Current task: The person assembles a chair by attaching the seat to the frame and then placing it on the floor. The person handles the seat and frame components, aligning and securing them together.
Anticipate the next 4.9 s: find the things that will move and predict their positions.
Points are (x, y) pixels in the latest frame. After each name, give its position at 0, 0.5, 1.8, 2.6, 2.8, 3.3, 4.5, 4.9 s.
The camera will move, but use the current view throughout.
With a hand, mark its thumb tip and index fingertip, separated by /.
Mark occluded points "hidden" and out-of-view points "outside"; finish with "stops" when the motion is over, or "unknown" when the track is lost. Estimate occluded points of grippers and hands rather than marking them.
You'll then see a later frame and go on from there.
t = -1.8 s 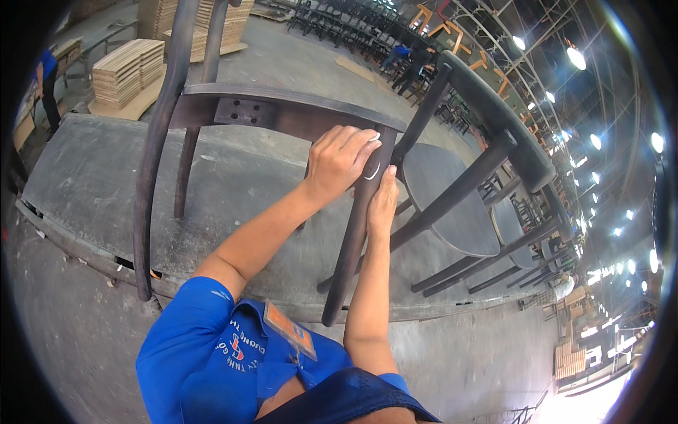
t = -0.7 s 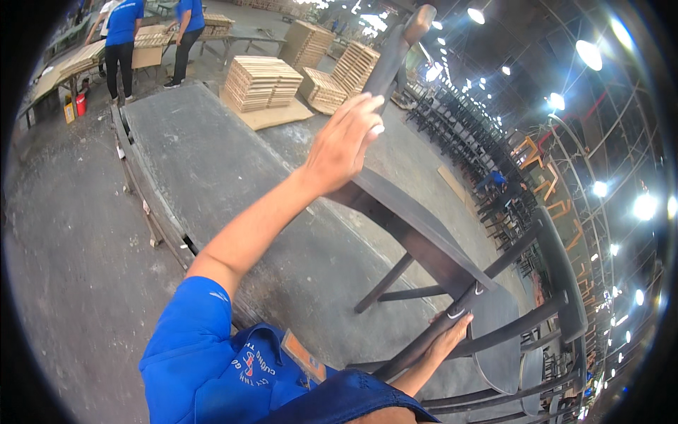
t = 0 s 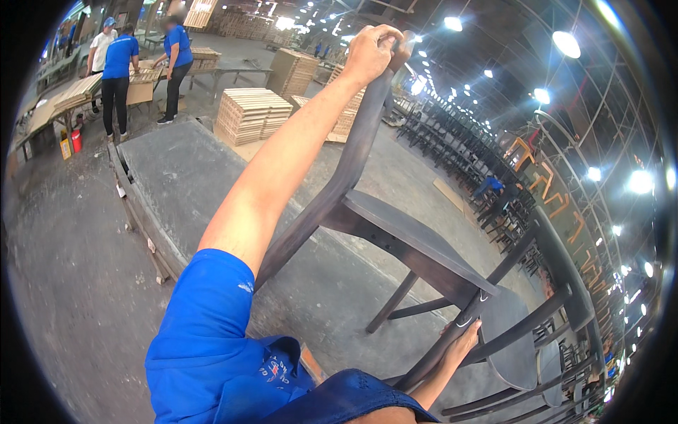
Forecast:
dark wooden chair: (408, 235) (413, 229) (410, 234) (413, 219) (411, 217) (407, 221) (403, 218) (408, 198)
white chalk piece: (394, 42) hidden (389, 67) (291, 256) (255, 293) (251, 306) (240, 218) (255, 204)
left hand: (398, 41)/(398, 36) (398, 51)/(399, 41) (389, 74)/(382, 68) (290, 257)/(288, 250) (256, 296)/(250, 292) (250, 310)/(244, 308) (240, 218)/(240, 216) (255, 207)/(254, 201)
right hand: (482, 323)/(460, 322) (481, 309)/(459, 309) (480, 306)/(456, 308) (462, 273)/(464, 277) (462, 262)/(465, 267) (458, 254)/(461, 256) (386, 337)/(399, 335) (414, 310)/(424, 309)

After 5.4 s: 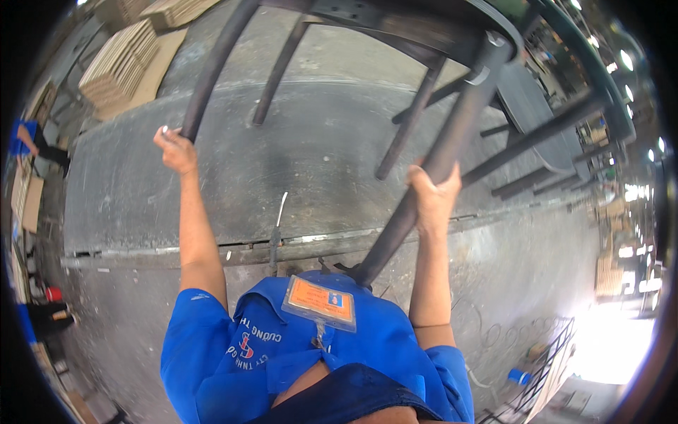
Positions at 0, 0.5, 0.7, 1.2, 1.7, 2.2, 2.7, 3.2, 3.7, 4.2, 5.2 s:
dark wooden chair: (392, 23) (404, 35) (370, 26) (312, 57) (348, 17) outside outside outside (390, 3) (413, 13) (391, 10)
white chalk piece: (165, 129) (266, 196) (317, 231) (253, 284) (220, 245) (201, 229) (196, 198) (189, 197) (158, 219) (151, 126) (205, 285)
left hand: (169, 129)/(163, 128) (261, 199)/(269, 197) (314, 234)/(321, 234) (250, 287)/(257, 281) (216, 245)/(228, 241) (204, 231)/(205, 221) (200, 202)/(193, 190) (196, 199)/(183, 195) (160, 220)/(152, 219) (155, 126)/(145, 134) (206, 286)/(197, 276)
right hand: (413, 168)/(429, 157) (370, 187)/(395, 157) (357, 218)/(371, 175) (414, 118)/(386, 119) (464, 128)/(459, 127) (440, 169)/(441, 155) (429, 196)/(429, 187) (429, 181)/(430, 174) (405, 223)/(408, 211) (434, 154)/(433, 141) (404, 236)/(407, 223)

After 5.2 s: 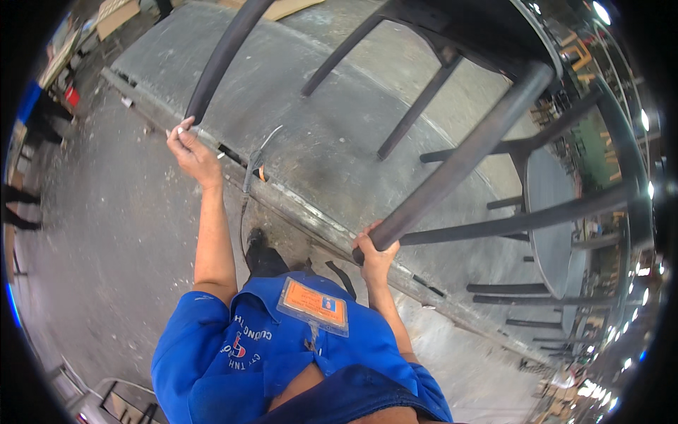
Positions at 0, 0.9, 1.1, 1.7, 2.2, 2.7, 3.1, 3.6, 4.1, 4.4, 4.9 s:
dark wooden chair: (466, 37) outside outside (444, 10) (388, 2) (364, 5) (385, 0) outside outside outside outside
white chalk piece: (180, 130) (195, 42) (182, 66) (271, 78) (255, 155) (194, 140) (195, 89) (209, 38) (212, 32) (254, 31) (256, 93)
left hand: (180, 129)/(182, 121) (193, 46)/(201, 43) (183, 63)/(189, 60) (262, 79)/(276, 91) (251, 152)/(260, 161) (191, 135)/(204, 142) (189, 93)/(200, 99) (206, 37)/(211, 39) (213, 31)/(215, 32) (254, 30)/(255, 24) outside
right hand: (361, 235)/(372, 226) (410, 212)/(421, 206) (382, 225)/(394, 223) (279, 202)/(296, 190) (293, 206)/(297, 181) (401, 122)/(389, 124) (431, 149)/(422, 159) (405, 148)/(420, 150) (407, 140)/(422, 142) (402, 145)/(416, 146) (392, 150)/(410, 151)

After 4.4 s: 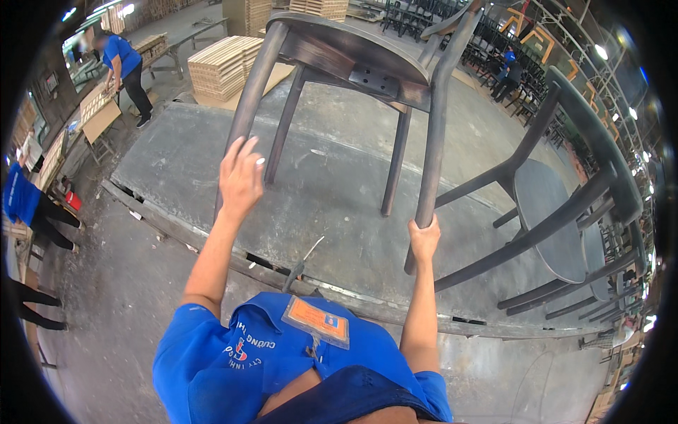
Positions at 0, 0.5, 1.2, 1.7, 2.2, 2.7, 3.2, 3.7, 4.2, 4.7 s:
dark wooden chair: (355, 64) (346, 71) (362, 65) (352, 67) (342, 76) (334, 75) (339, 73) (342, 68) (344, 69) (336, 69)
white chalk piece: (260, 161) (275, 213) (291, 256) (324, 187) (340, 155) (357, 123) (335, 148) (294, 247) (298, 276) (277, 220)
left hand: (260, 160)/(258, 154) (320, 96)/(317, 89) (294, 256)/(290, 254) (324, 191)/(321, 186) (365, 126)/(365, 120) (355, 128)/(353, 120) (336, 154)/(331, 147) (295, 250)/(291, 248) (296, 280)/(295, 274) (280, 223)/(278, 218)
right hand: (413, 219)/(425, 215) (407, 227)/(421, 221) (412, 208)/(422, 205) (407, 221)/(422, 214) (399, 234)/(414, 228) (396, 238)/(411, 230) (390, 233)/(407, 223) (388, 225)/(405, 214) (386, 220)/(403, 207) (382, 228)/(400, 215)

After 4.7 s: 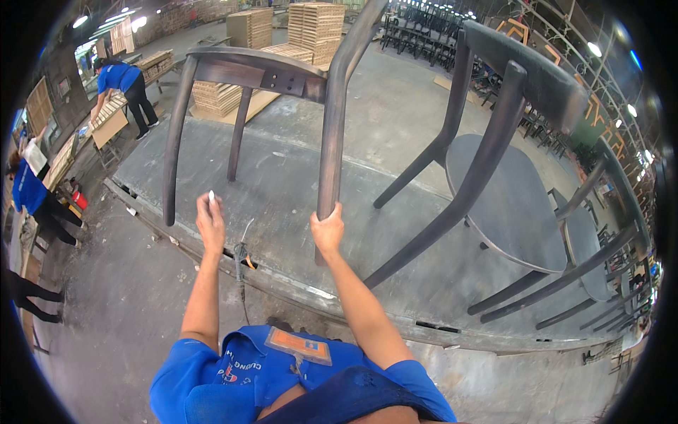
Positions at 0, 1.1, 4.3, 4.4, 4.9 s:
dark wooden chair: (265, 74) (291, 111) (260, 116) (260, 116) (232, 163)
white chalk piece: (211, 196) (216, 64) hidden (203, 84) (142, 133)
left hand: (212, 199)/(213, 196) (215, 67)/(211, 62) (205, 79)/(204, 69) (196, 96)/(196, 86) (137, 134)/(148, 131)
right hand: (315, 213)/(335, 202) outside (318, 360)/(339, 354) (322, 161)/(378, 142) (320, 61)/(354, 62)

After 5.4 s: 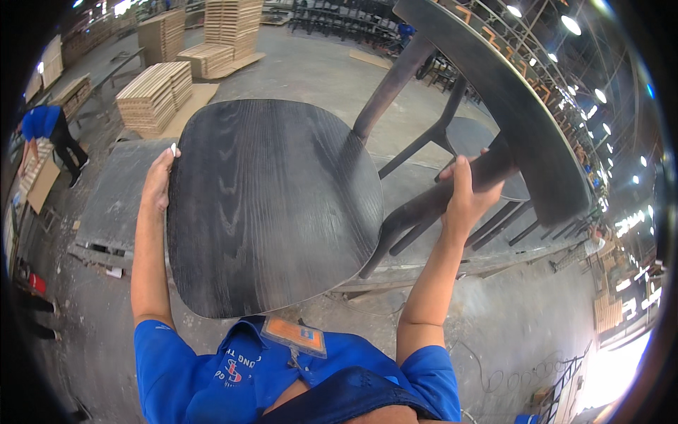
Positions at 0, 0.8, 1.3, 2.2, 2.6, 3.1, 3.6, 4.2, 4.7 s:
dark wooden chair: (286, 207) (261, 331) (245, 412) outside outside outside outside outside outside
white chalk piece: (174, 148) (132, 300) (117, 346) outside outside (378, 422) (363, 420) outside outside
left hand: (172, 147)/(182, 153) (128, 300)/(138, 300) (113, 346)/(123, 349) outside outside (378, 421)/(375, 423) (363, 422)/(361, 419) outside outside
right hand: (459, 157)/(481, 151) outside outside unknown

